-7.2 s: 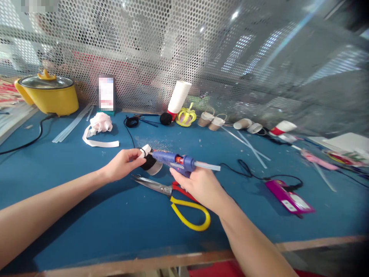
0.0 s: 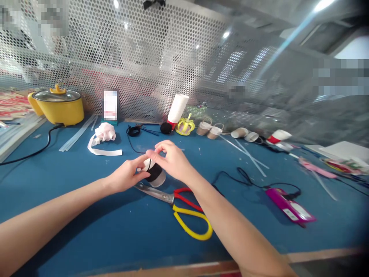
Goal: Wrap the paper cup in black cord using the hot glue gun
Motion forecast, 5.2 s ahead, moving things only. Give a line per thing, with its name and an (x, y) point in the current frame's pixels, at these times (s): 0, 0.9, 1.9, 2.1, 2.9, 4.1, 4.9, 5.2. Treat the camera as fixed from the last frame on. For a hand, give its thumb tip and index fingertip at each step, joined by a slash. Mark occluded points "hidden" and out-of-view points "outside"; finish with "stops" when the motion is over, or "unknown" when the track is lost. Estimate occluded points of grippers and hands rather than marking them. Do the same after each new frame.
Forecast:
left hand: (147, 172)/(151, 159) (147, 175)/(150, 155) (148, 175)/(147, 175) (148, 175)/(148, 174) (154, 173)/(153, 168) (152, 170)/(149, 176) stops
right hand: (147, 150)/(153, 156) (161, 152)/(161, 154) (157, 155)/(158, 159) (157, 156)/(157, 161) (159, 159)/(156, 156) (155, 162)/(152, 159) (124, 121)/(126, 122) (114, 116)/(119, 118)

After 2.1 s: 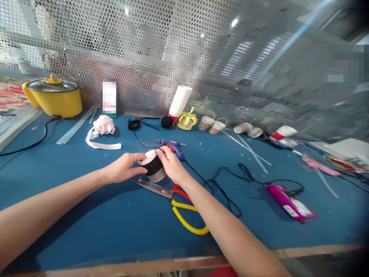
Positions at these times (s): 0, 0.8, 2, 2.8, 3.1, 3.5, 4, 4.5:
blue hot glue gun: (174, 148) (174, 148) (174, 148) (174, 148) (174, 148) (171, 145) (183, 137) (182, 161)
small ball of black cord: (134, 124) (134, 124) (134, 124) (132, 126) (137, 128) (142, 131) stops
left hand: (147, 169)/(147, 168) (153, 167)/(153, 162) (151, 164)/(148, 170) (150, 165)/(147, 171) (150, 165)/(149, 171) (149, 165)/(147, 170) (147, 161)/(144, 167) (147, 161)/(145, 167)
right hand: (157, 149)/(157, 155) (159, 152)/(156, 150) (154, 156)/(152, 153) (123, 112)/(125, 113) (112, 107)/(117, 109) (168, 139)/(172, 140) (178, 147)/(179, 145) (174, 170)/(177, 177)

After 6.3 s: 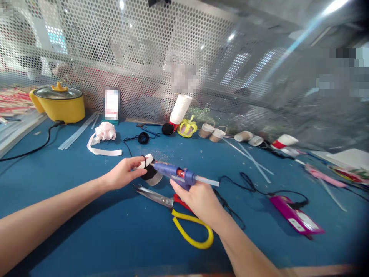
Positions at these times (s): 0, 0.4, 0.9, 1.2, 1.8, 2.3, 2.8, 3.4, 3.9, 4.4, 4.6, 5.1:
blue hot glue gun: (178, 174) (181, 165) (183, 167) (182, 167) (182, 169) (180, 172) (182, 165) (181, 172) (183, 166) (185, 151) (181, 150) (170, 154)
left hand: (148, 170)/(152, 167) (147, 170)/(152, 165) (148, 170)/(152, 158) (148, 171)/(152, 162) (148, 171)/(152, 167) (147, 171)/(153, 162) (148, 172)/(152, 158) (148, 171)/(153, 159) (148, 172)/(153, 159) (146, 170)/(150, 152) (145, 169)/(149, 149) (146, 171)/(151, 152)
right hand: (174, 179)/(172, 179) (175, 172)/(174, 177) (175, 173)/(173, 177) (176, 175)/(173, 179) (175, 177)/(175, 182) (173, 179)/(174, 184) (175, 173)/(180, 185) (173, 181)/(174, 187) (175, 174)/(180, 185) (180, 155)/(182, 158) (178, 151)/(180, 160) (141, 161)/(145, 161)

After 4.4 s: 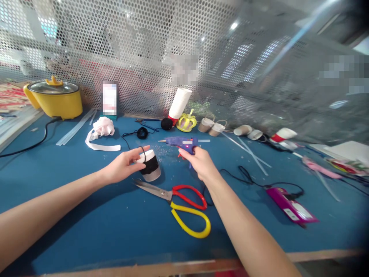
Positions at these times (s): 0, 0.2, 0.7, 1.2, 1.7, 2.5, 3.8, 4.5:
blue hot glue gun: (184, 145) (180, 144) (177, 153) stops
left hand: (145, 164)/(149, 147) (144, 164)/(147, 143) (144, 165)/(150, 147) (145, 161)/(150, 145) (147, 163)/(151, 148) (148, 166)/(153, 148) (150, 166)/(148, 169) (152, 174)/(151, 174)
right hand: (179, 149)/(181, 152) (177, 145)/(179, 154) (140, 155)/(144, 155) (165, 145)/(163, 149) (168, 149)/(167, 154) (165, 152)/(165, 158) (165, 152)/(162, 159) (156, 158)/(154, 159)

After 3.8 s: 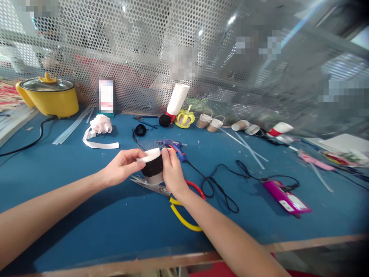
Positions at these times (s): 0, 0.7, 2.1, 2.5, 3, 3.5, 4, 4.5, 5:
blue hot glue gun: (176, 148) (176, 148) (176, 148) (176, 148) (174, 144) (186, 154) (176, 162) (176, 164) (178, 161)
left hand: (149, 163)/(147, 165) (150, 170)/(150, 171) (146, 164)/(143, 170) (146, 162)/(145, 167) stops
right hand: (163, 148)/(160, 156) (154, 154)/(153, 155) (139, 136)/(143, 138) (149, 125)/(149, 130) (176, 151)/(177, 146) (177, 163)/(174, 167) (172, 169)/(172, 172) (171, 170)/(171, 170) (174, 167)/(172, 167)

